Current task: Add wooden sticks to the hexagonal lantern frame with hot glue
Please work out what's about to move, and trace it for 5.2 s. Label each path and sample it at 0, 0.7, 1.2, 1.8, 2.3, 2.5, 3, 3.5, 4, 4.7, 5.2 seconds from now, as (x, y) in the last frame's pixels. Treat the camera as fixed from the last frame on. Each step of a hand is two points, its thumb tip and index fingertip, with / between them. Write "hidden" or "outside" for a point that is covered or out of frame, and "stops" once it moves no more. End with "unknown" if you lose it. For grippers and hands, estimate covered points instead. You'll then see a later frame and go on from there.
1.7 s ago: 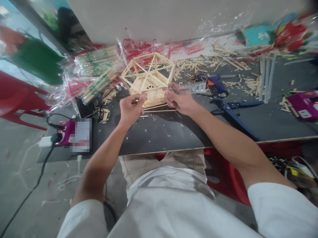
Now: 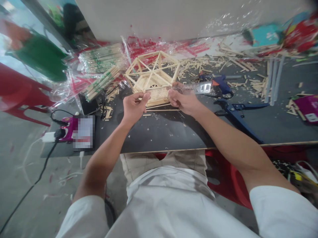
metal ruler: (180, 90) (179, 90) (180, 90) (180, 89) (180, 90) (180, 90) (180, 90) (178, 92) (172, 115) (176, 117) (172, 116)
thin wooden stick: (162, 110) (162, 110) (162, 110) (162, 110) (162, 110) (162, 110) (162, 110) hidden hidden (169, 100) (168, 106)
left hand: (152, 92)/(148, 101) (152, 92)/(148, 101) (152, 92)/(149, 101) (152, 93)/(149, 100) (153, 93)/(149, 100) (153, 92)/(149, 100) (152, 93)/(149, 100) (148, 93)/(147, 102) (153, 99)/(145, 109) (159, 103)/(159, 104) (161, 104)/(156, 101)
right hand: (168, 91)/(172, 89) (168, 91)/(172, 89) (169, 91)/(171, 88) (169, 91)/(172, 89) (168, 91)/(172, 89) (169, 91)/(172, 89) (169, 91)/(172, 89) (172, 107)/(172, 94) (168, 112)/(171, 110) (185, 105)/(190, 103) (174, 114)/(180, 112)

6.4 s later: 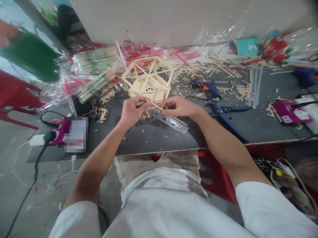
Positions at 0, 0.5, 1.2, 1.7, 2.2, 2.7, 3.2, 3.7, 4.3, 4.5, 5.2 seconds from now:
metal ruler: (168, 120) (166, 120) (164, 122) (161, 122) (161, 115) (163, 115) (162, 115) (161, 115) stops
thin wooden stick: (166, 112) (163, 111) (164, 112) (164, 114) (160, 106) (160, 105) (159, 106) (159, 105) (158, 104) (160, 105) (161, 106)
left hand: (153, 103)/(150, 103) (153, 103)/(150, 103) (155, 102)/(151, 106) (155, 103)/(151, 105) (147, 98)/(146, 99) (147, 98)/(146, 99) (147, 98)/(146, 99) (146, 98)/(145, 99) (146, 97)/(144, 99) (147, 97)/(144, 98) (148, 104)/(150, 101)
right hand: (160, 114)/(161, 113) (156, 109)/(166, 112) (156, 111)/(167, 113) (156, 111)/(162, 114) (160, 105)/(163, 110) (160, 108)/(163, 109) (159, 108)/(163, 109) (159, 108)/(162, 109) (159, 108)/(162, 109) (161, 107)/(164, 108) (167, 107)/(168, 107)

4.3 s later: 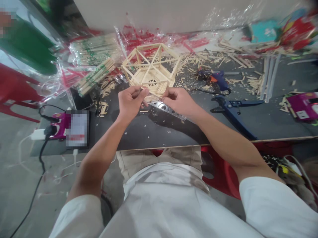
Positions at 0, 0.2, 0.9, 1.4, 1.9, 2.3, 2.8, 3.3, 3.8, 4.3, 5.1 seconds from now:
metal ruler: (166, 108) (165, 108) (165, 107) (163, 109) (160, 112) stops
thin wooden stick: (161, 97) (163, 98) (165, 99) (162, 102) (161, 102) (161, 102) (161, 104) (162, 103) (162, 104) (172, 106) (181, 98)
left hand: (148, 89)/(146, 92) (149, 90)/(146, 91) (151, 97)/(152, 93) (153, 106)/(156, 106) (151, 107)/(154, 108) (151, 108)/(154, 108) (153, 109)/(155, 107) (154, 109)/(157, 107) (155, 109)/(157, 107) (162, 109)/(160, 108) (160, 106)/(160, 105)
right hand: (161, 101)/(166, 102) (164, 100)/(168, 101) (170, 101)/(171, 101) (167, 107)/(168, 106) (165, 108)/(167, 107) (165, 108)/(166, 108) (165, 109)/(166, 109) (166, 109)/(167, 110) (164, 109)/(164, 111) (219, 116)/(228, 102) (226, 116)/(235, 105)

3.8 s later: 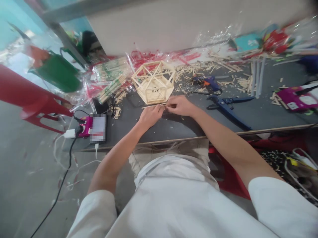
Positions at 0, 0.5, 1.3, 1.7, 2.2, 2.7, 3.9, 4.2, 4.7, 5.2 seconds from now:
thin wooden stick: (165, 106) (174, 106) (180, 99) (173, 103) (163, 104) (163, 104) stops
left hand: (160, 110)/(161, 109) (165, 109)/(164, 109) (163, 106)/(164, 106) (161, 107)/(162, 110) (148, 98)/(151, 98) (147, 103)/(147, 104) (156, 115)/(151, 112) stops
right hand: (167, 109)/(167, 111) (217, 112)/(223, 101) (223, 113)/(230, 102) (185, 102)/(181, 97) (172, 102)/(171, 104) (175, 103)/(173, 105) (171, 107)/(169, 108) stops

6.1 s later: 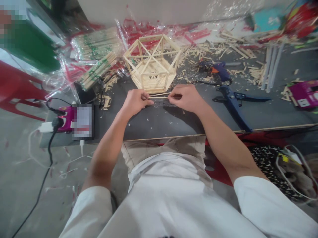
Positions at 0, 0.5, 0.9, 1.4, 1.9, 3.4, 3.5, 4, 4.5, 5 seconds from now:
left hand: (154, 104)/(149, 101) (154, 104)/(149, 101) (153, 105)/(149, 101) (153, 105)/(149, 101) (153, 105)/(149, 101) (154, 104)/(150, 101) (154, 104)/(150, 101) (154, 104)/(149, 101) (153, 105)/(149, 101) (160, 100)/(160, 94)

